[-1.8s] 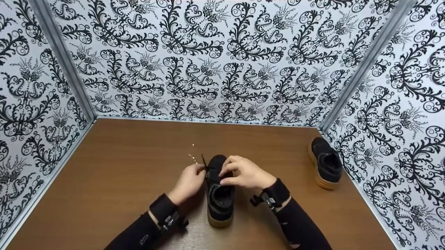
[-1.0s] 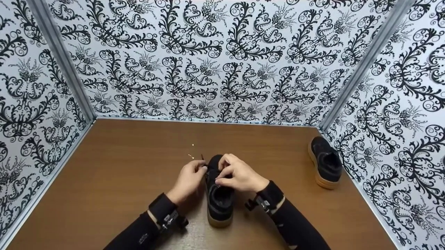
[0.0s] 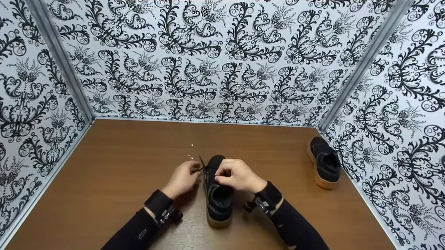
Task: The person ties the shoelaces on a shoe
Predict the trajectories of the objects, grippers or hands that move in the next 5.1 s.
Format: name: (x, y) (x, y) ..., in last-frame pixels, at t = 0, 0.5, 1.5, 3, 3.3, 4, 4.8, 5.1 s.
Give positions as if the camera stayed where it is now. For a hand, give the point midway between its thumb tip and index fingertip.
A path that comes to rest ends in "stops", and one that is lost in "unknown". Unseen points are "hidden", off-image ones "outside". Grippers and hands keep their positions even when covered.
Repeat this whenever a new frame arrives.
black shoelace: (207, 170) (207, 173) (207, 177) (210, 175) (210, 176) (217, 182) stops
left hand: (201, 170) (200, 173) (203, 185) (203, 175) (202, 180) (209, 190) (215, 190) (214, 187)

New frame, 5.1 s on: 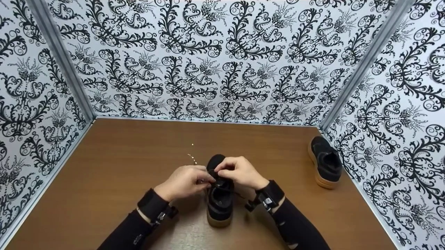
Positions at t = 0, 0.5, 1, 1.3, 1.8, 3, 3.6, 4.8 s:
left hand: (214, 186) (219, 188) (218, 184) (219, 185) (221, 187) (216, 176) (221, 178) (218, 185)
right hand: (218, 173) (217, 174) (218, 174) (218, 174) (218, 173) (223, 167) (228, 174) (232, 188)

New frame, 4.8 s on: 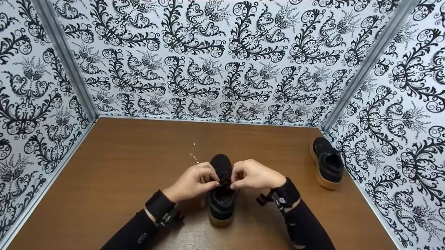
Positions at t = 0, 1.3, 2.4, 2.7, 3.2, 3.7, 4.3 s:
right hand: (234, 187) (237, 177) (229, 175) (231, 173) (234, 170) (232, 171) (227, 171)

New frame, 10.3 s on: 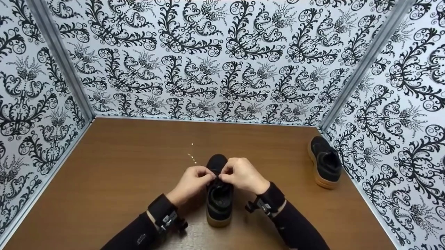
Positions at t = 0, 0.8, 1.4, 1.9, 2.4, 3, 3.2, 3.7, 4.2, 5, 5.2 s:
right hand: (222, 178) (222, 179) (223, 178) (222, 179) (222, 179) (222, 179) (222, 180) (224, 177) (226, 175) (221, 188) (220, 188)

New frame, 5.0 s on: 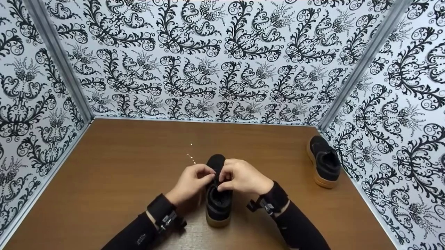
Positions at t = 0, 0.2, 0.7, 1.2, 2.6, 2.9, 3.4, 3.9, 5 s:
black shoelace: (216, 179) (216, 179) (221, 178) (223, 176) (224, 176) stops
right hand: (221, 188) (220, 189) (231, 177) (235, 178) (234, 177) (235, 177) (237, 173) (242, 174) (242, 173)

